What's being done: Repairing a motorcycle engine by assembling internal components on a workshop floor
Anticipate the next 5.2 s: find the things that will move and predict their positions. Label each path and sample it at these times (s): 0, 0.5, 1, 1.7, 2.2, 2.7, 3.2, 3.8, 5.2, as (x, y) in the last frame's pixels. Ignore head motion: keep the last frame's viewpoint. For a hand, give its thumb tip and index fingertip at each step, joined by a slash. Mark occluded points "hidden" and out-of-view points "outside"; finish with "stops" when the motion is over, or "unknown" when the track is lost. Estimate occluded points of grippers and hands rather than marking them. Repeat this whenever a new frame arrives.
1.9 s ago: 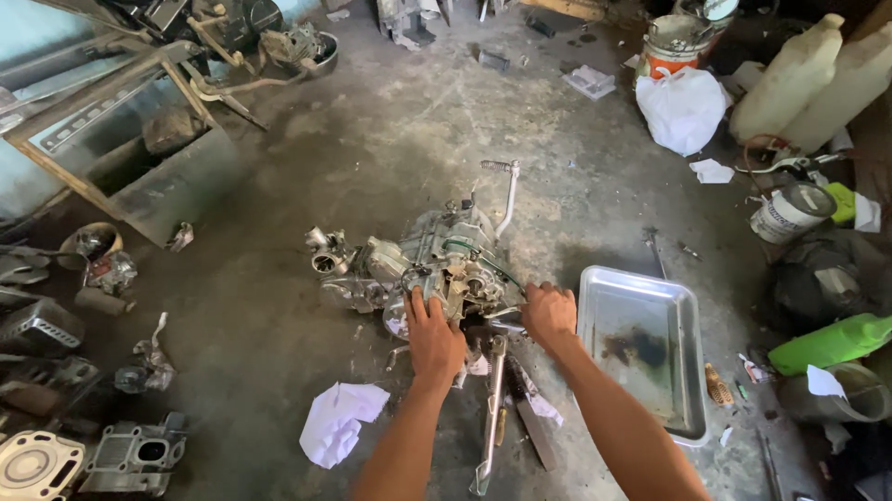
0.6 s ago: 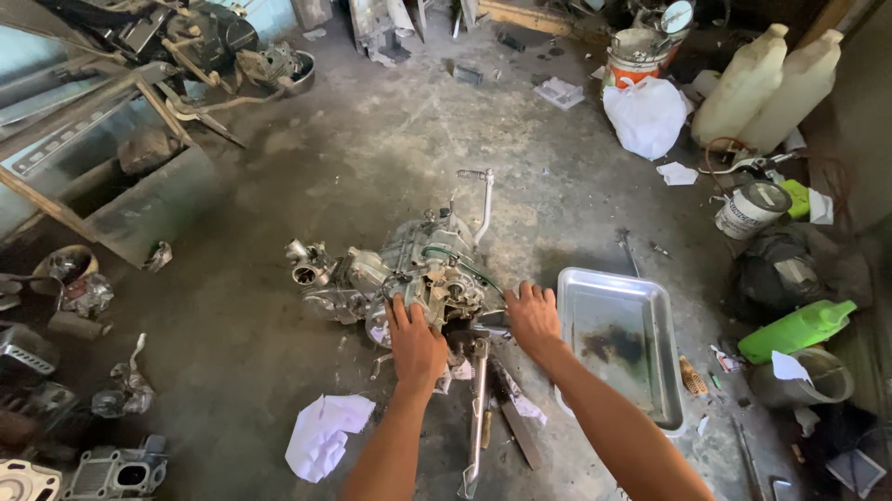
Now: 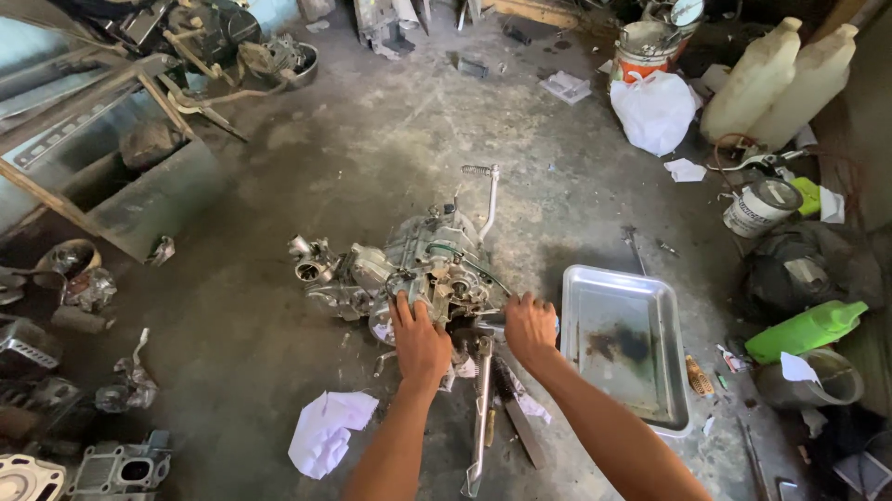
metal wrench: (498, 327) (492, 329) (488, 329) (472, 332) (468, 331) (471, 328) (489, 320) (489, 323) (462, 295)
right hand: (510, 308)/(517, 309) (512, 330)/(510, 339) (485, 341)/(500, 346) (469, 341)/(469, 333) (469, 340)/(461, 333) (469, 355)/(480, 352) (502, 325)/(502, 327) (488, 330)/(499, 338) (474, 306)/(469, 300)

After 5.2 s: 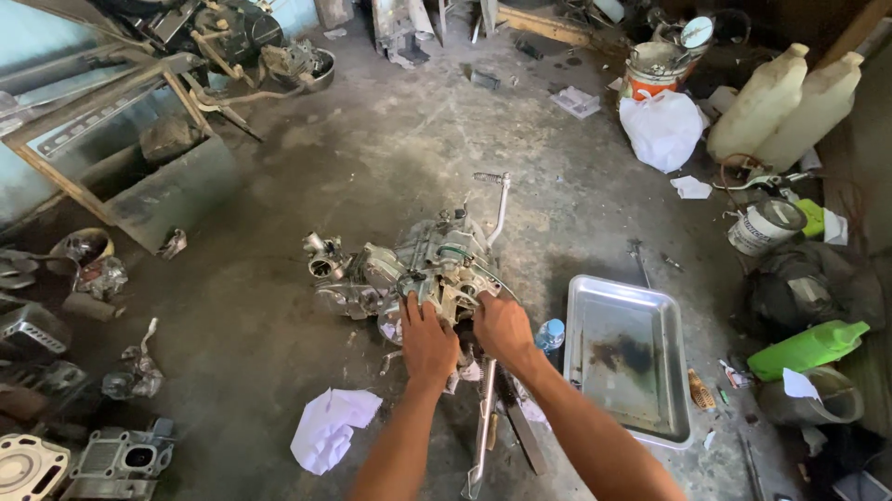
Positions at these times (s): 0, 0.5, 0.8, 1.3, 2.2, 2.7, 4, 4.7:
metal wrench: (471, 299) (463, 313) (460, 316) (456, 322) hidden hidden hidden hidden
left hand: (441, 320)/(432, 311) (431, 311)/(422, 311) (432, 309)/(421, 310) (427, 310)/(419, 306) (423, 307)/(422, 305) (427, 315)/(424, 313) (419, 308)/(423, 305) (422, 306)/(428, 310)
right hand: (483, 311)/(478, 304) (463, 323)/(466, 317) (459, 315)/(458, 320) (459, 318)/(456, 329) (452, 309)/(448, 324) (458, 323)/(462, 317) (446, 327)/(459, 308) (454, 316)/(464, 312)

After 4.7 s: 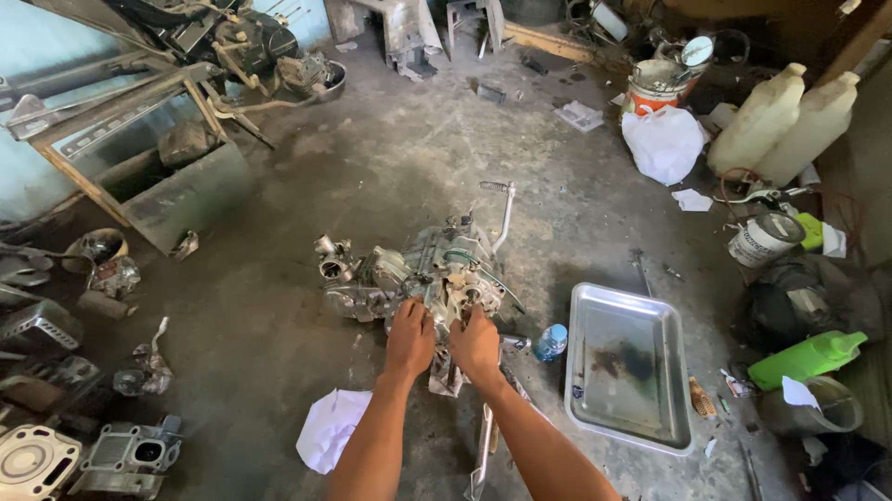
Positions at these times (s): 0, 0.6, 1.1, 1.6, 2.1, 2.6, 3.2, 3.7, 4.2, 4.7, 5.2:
metal wrench: hidden hidden hidden hidden hidden (446, 322) (456, 323) (496, 330) (533, 378) (535, 390) (541, 412)
left hand: (427, 308)/(433, 313) (429, 310)/(431, 311) (429, 312)/(429, 318) (427, 312)/(430, 312) (428, 313)/(428, 317) (426, 313)/(428, 316) (426, 310)/(429, 312) (441, 309)/(427, 315) (440, 317)/(428, 312) stops
right hand: (458, 319)/(467, 316) (460, 321)/(458, 311) (454, 307)/(456, 307) (452, 306)/(453, 309) (459, 312)/(461, 309) (459, 310)/(444, 312) (460, 311)/(458, 314) (498, 342)/(497, 344) (533, 393)/(537, 394) (537, 413)/(543, 413) (530, 349)/(570, 325)

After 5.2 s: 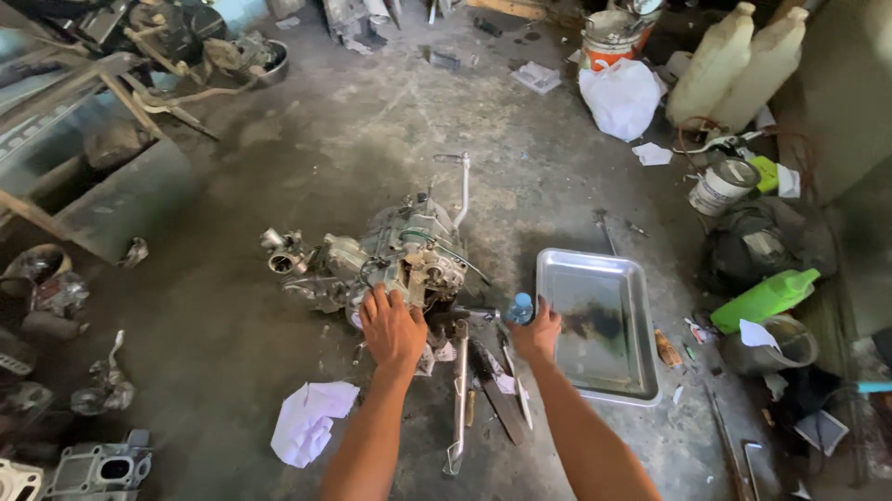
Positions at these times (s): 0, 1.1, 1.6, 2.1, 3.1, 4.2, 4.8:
small plastic bottle with blue label: (520, 310) (455, 263) (462, 268) (464, 280) (451, 286) (434, 303) (422, 320)
left hand: (413, 309)/(397, 302) (412, 310)/(397, 302) (388, 298)/(378, 280) (385, 305)/(385, 293) (386, 304)/(382, 294) (385, 302)/(381, 290) (381, 303)/(378, 288)
right hand: (505, 325)/(542, 297) (469, 263)/(471, 271) (470, 281)/(476, 278) (461, 295)/(478, 289) (452, 302)/(470, 293) (424, 273)/(431, 291) (422, 288)/(423, 306)

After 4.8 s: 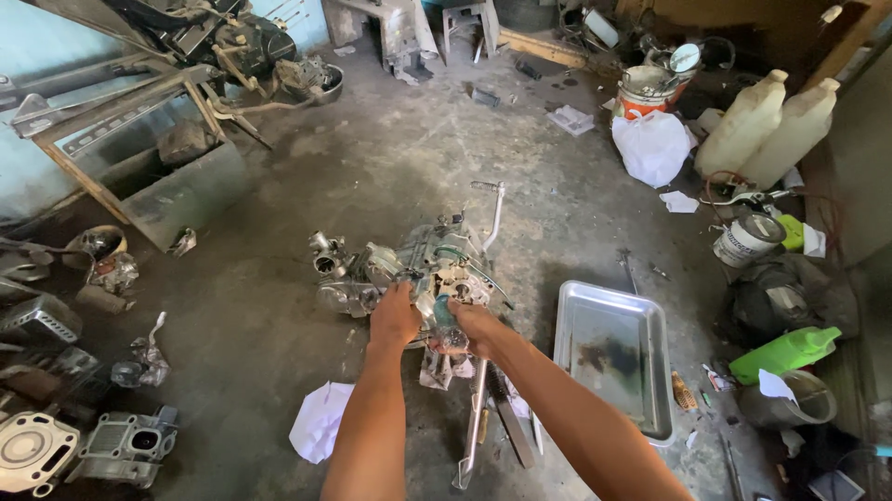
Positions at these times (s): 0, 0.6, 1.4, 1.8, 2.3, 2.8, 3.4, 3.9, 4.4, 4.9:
small plastic bottle with blue label: (447, 326) (453, 329) (459, 326) (485, 307) (477, 303) (484, 300) (498, 290) (507, 276) (512, 280) (511, 282)
right hand: (450, 296)/(447, 314) (447, 304)/(451, 321) (457, 302)/(466, 320) (477, 319)/(497, 318) (477, 314)/(491, 311) (482, 312)/(499, 312) (494, 301)/(512, 299) (516, 286)/(520, 279) (525, 284)/(522, 282) (529, 284)/(524, 284)

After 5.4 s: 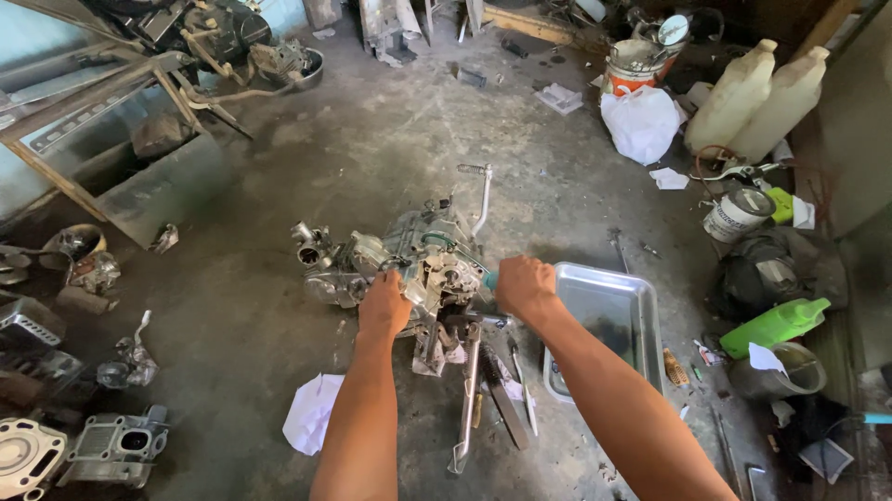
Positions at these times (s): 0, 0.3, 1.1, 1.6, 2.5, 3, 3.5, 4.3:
small plastic bottle with blue label: (498, 281) (494, 279) (490, 305) (488, 308) (477, 300) (481, 294) (487, 296) (503, 293)
right hand: (511, 285)/(514, 285) (499, 288)/(506, 287) (486, 308)/(498, 303) (479, 307)/(492, 306) (476, 301)/(495, 300) (485, 301)/(498, 298) (491, 300)/(504, 298) (512, 298)/(519, 299)

